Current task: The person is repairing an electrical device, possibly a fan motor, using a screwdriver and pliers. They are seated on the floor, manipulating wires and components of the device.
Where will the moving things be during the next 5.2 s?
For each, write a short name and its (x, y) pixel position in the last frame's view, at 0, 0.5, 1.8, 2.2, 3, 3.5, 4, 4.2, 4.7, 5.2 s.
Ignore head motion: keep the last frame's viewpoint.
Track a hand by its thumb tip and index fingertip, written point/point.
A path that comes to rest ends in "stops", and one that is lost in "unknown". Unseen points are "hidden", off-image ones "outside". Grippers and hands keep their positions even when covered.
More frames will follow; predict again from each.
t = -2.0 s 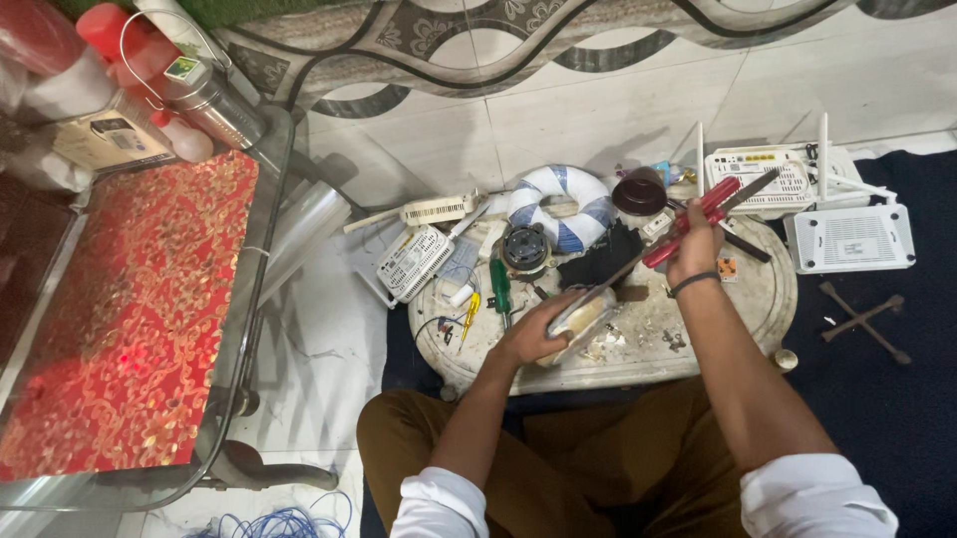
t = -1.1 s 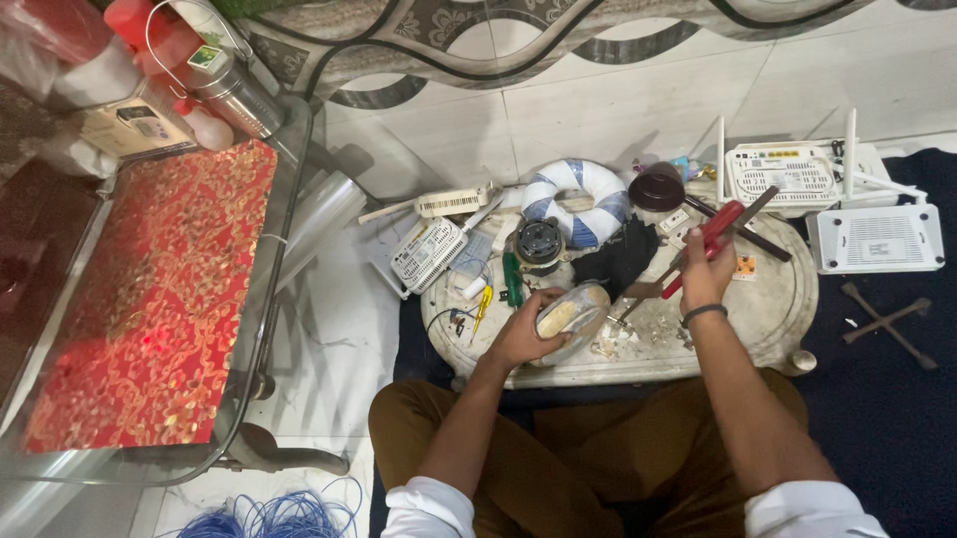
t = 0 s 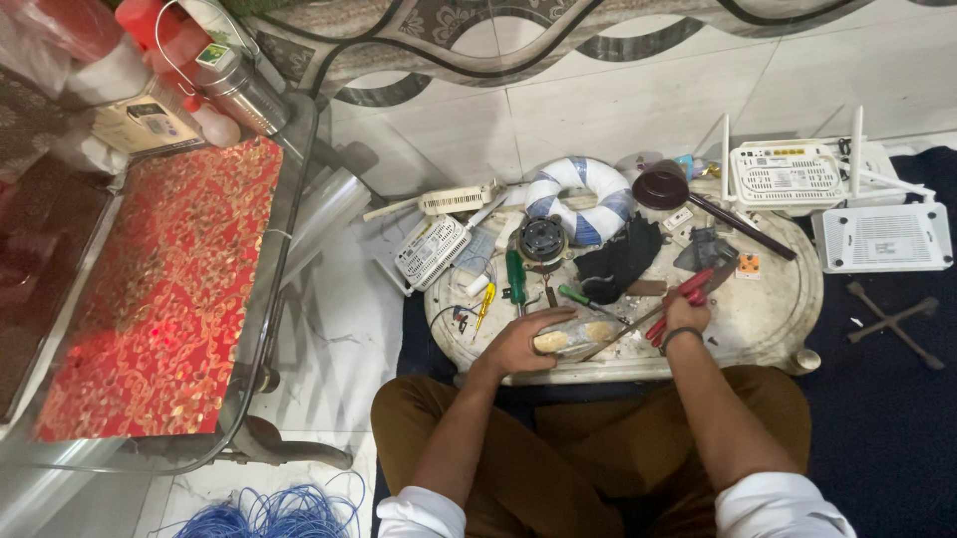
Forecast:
round metal fan motor housing: (576, 335) (574, 331) (565, 332) (590, 326) (583, 312) (574, 302) (559, 303) stops
red-handled pliers: (697, 294) (689, 295) (626, 288) (639, 315) (622, 289) (633, 296) (633, 314) (640, 316) (644, 313) (665, 310)
left hand: (552, 361)/(572, 312) (552, 357)/(572, 309) (546, 312)/(566, 316) (559, 313)/(568, 308) (556, 311)/(564, 319) (569, 306)/(571, 302) (561, 311)/(561, 303) (564, 325)/(559, 296) (569, 339)/(553, 294) (558, 337)/(549, 288)
right hand: (671, 285)/(679, 282) (664, 296)/(677, 297) (606, 286)/(608, 286) (623, 311)/(620, 306) (608, 286)/(606, 297) (618, 291)/(616, 296) (619, 315)/(620, 318) (629, 307)/(626, 314) (653, 305)/(629, 309) (663, 298)/(652, 297)

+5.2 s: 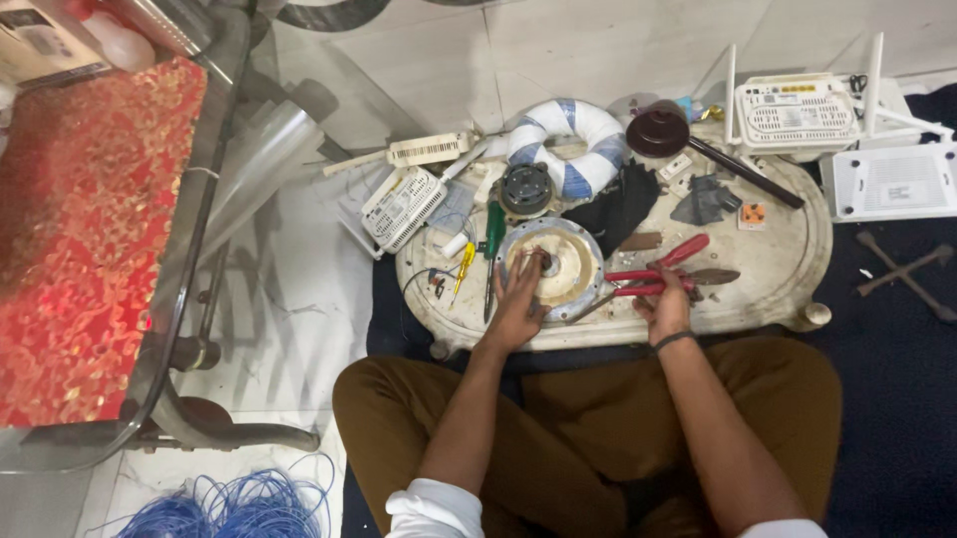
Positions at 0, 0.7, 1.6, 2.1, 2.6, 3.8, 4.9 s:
long red-handled screwdriver: (652, 267) (643, 262) (671, 244) (653, 248) (628, 266) (560, 294) (565, 298)
red-handled pliers: (667, 279) (655, 264) (674, 252) (657, 262) (636, 276) (587, 313) (603, 291)
left hand: (547, 310)/(537, 253) (552, 310)/(529, 251) (550, 312)/(537, 255) (544, 307)/(534, 269) (538, 316)/(540, 289) (582, 303)/(578, 256) (576, 289)/(576, 256)
right hand: (665, 267)/(653, 266) (644, 256)/(637, 256) (655, 248)/(655, 241) (623, 262)/(627, 248) (606, 272)/(606, 262) (581, 311)/(567, 292) (584, 305)/(586, 293)

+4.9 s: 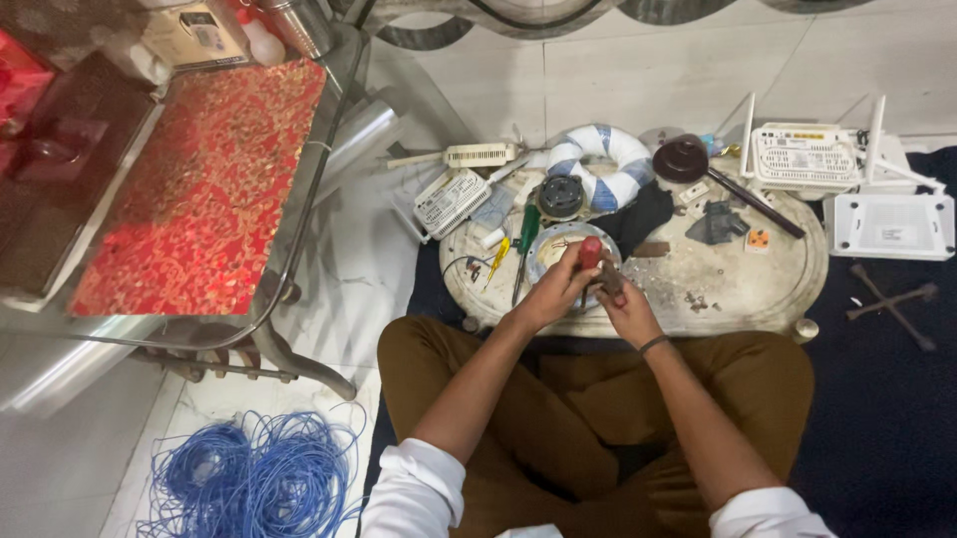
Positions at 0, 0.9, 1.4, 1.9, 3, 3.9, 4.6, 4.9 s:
long red-handled screwdriver: (588, 265) (581, 256) (586, 261) (604, 291) (612, 295) (611, 297) (596, 294) (594, 300)
red-handled pliers: (613, 285) (596, 286) (607, 287) (674, 293) (684, 326) (694, 331) (652, 313) (652, 314)
left hand: (593, 274)/(595, 249) (580, 270)/(581, 260) (585, 277)/(584, 262) (604, 302)/(612, 285) (604, 306)/(610, 296) stops
right hand: (596, 296)/(598, 286) (583, 299)/(593, 294) (599, 290)/(601, 277) (669, 302)/(669, 247) (675, 323)/(676, 283) (670, 319)/(677, 301) (660, 319)/(657, 276) (659, 322)/(653, 283)

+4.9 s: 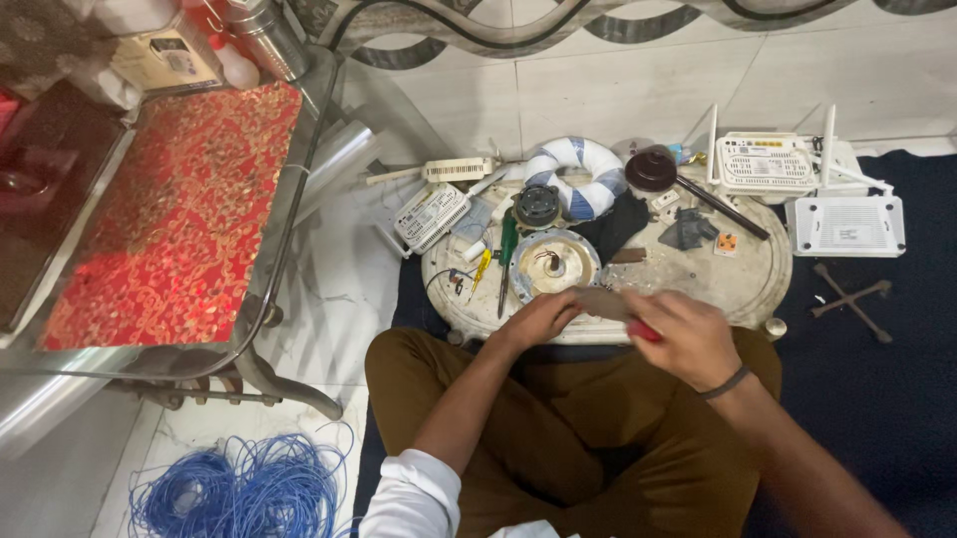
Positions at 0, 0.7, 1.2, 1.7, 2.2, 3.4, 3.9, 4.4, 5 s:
long red-handled screwdriver: (574, 306) (582, 300) (590, 302) (595, 297) (599, 290) (586, 283) (585, 282) (602, 269) (590, 273)
red-handled pliers: (628, 317) (678, 293) (666, 300) (692, 299) (734, 307) (626, 263) (622, 268) (616, 220) (616, 220)
left hand: (581, 311)/(589, 299) (582, 310)/(584, 302) (588, 310)/(591, 305) (590, 307)/(595, 299) (592, 304)/(591, 294) (580, 298)/(583, 288) (581, 298)/(586, 286) (571, 309)/(584, 268) (558, 316)/(580, 273)
right hand: (635, 324)/(627, 288) (674, 305)/(678, 263) (663, 315)/(660, 272) (669, 295)/(678, 260) (674, 281)/(685, 279) (613, 270)/(631, 260) (603, 263)/(630, 243) (600, 246)/(600, 269) (574, 267)/(592, 285)

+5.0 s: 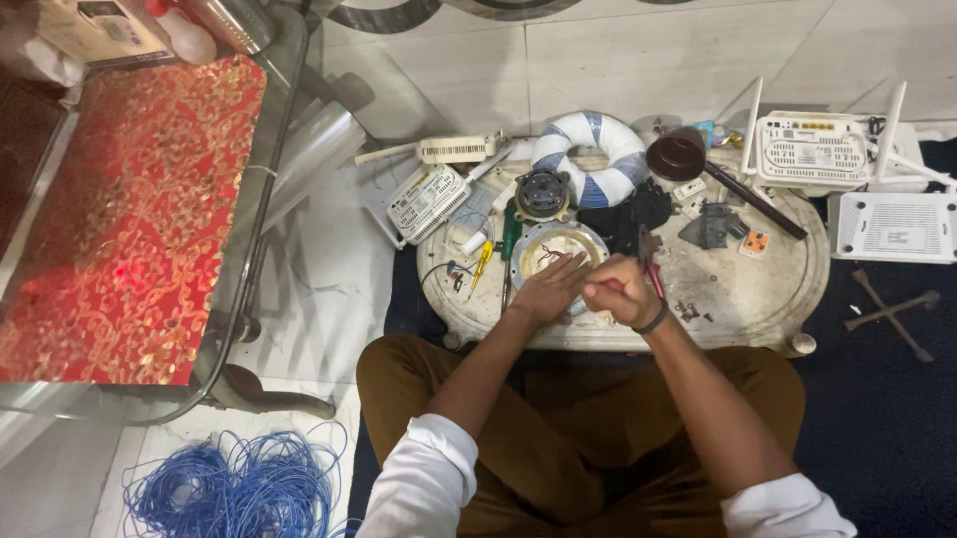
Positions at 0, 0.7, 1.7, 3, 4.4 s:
long red-handled screwdriver: (607, 290) (625, 285) (633, 283) (629, 288) (584, 293)
left hand: (566, 319)/(592, 272) (566, 316)/(590, 272) (556, 318)/(577, 283) (552, 319)/(573, 283) (546, 312)/(575, 283)
right hand: (589, 284)/(608, 302) (622, 251)/(622, 280) (646, 249)/(640, 281) (644, 259)/(636, 289) (571, 290)/(572, 297)

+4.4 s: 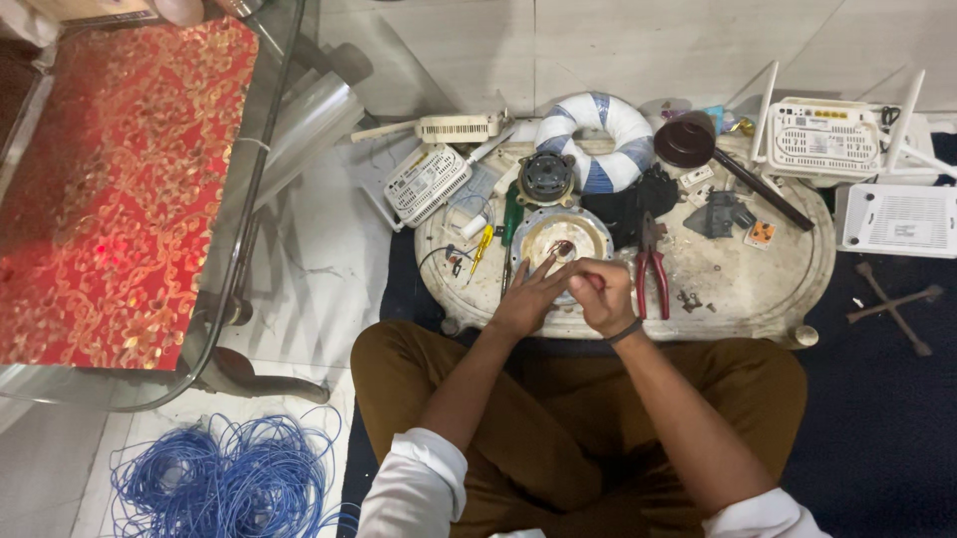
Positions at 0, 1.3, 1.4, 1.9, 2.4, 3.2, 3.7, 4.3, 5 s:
long red-handled screwdriver: (588, 284) (662, 254) (661, 254) (671, 240) (691, 250) (708, 249) (719, 252) (689, 288) (626, 279)
left hand: (546, 302)/(576, 272) (576, 312)/(583, 287) (579, 311)/(585, 288) (569, 287)/(578, 272) (571, 286)/(587, 270) (571, 284)/(595, 275) (582, 304)/(589, 278) (563, 295)/(571, 276) (589, 309)/(595, 278)
right hand: (575, 281)/(575, 288) (692, 213)/(696, 214) (688, 212)/(694, 213) (750, 190)/(739, 200) (772, 219)/(754, 225) (797, 219)/(782, 207) (788, 230)/(792, 215) (764, 269)/(753, 269) (630, 274)/(644, 254)

